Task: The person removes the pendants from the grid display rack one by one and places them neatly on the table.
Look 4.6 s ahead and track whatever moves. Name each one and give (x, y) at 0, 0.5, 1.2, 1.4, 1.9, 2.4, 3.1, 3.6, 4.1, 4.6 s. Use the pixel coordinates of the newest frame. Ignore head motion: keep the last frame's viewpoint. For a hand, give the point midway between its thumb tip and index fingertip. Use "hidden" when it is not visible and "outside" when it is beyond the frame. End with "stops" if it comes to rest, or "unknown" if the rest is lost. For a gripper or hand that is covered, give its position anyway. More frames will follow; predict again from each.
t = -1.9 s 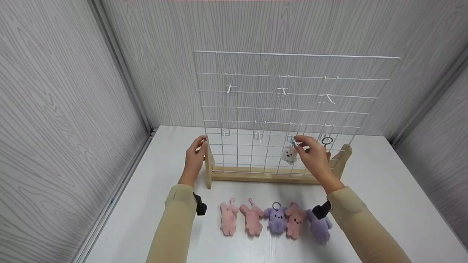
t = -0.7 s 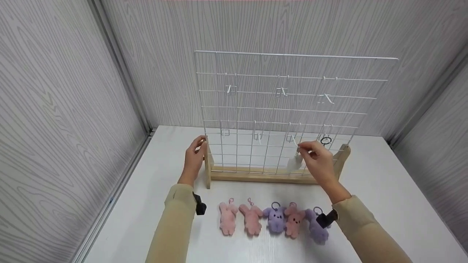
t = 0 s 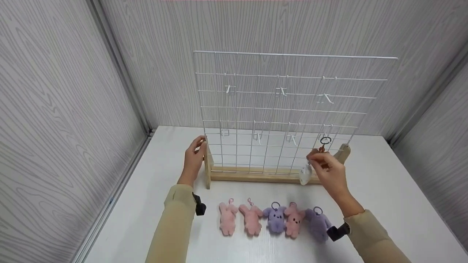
white plush pendant: (306, 174) (318, 185) (338, 213) (345, 221) (348, 238) (344, 234) (338, 224) stops
right hand: (308, 157) (321, 170) (343, 196) (349, 203) (352, 218) (349, 214) (340, 204) (334, 200) (331, 199) (334, 190)

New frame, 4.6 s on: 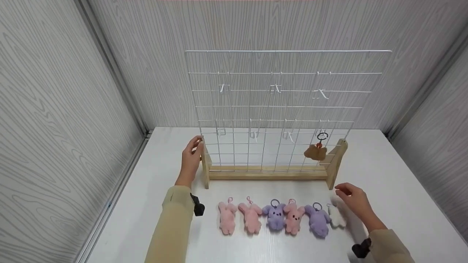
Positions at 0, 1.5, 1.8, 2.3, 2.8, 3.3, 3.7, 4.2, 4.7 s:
brown plush pendant with black ring: (315, 152) (315, 152) (315, 152) (315, 152) (314, 153) (317, 160) (319, 163) (329, 177) (345, 197)
right hand: (332, 185) (338, 155) (334, 144) (326, 133) (322, 133) (324, 136) (326, 139) (335, 153) (351, 174)

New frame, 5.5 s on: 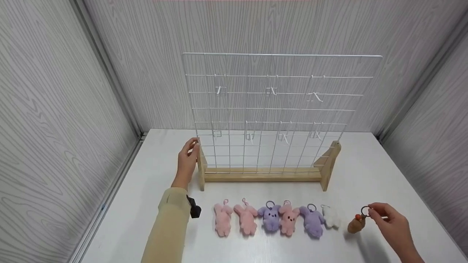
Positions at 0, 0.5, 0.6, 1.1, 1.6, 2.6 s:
right hand: (364, 202) (362, 208) (360, 208) (355, 202) (348, 199) (337, 200)

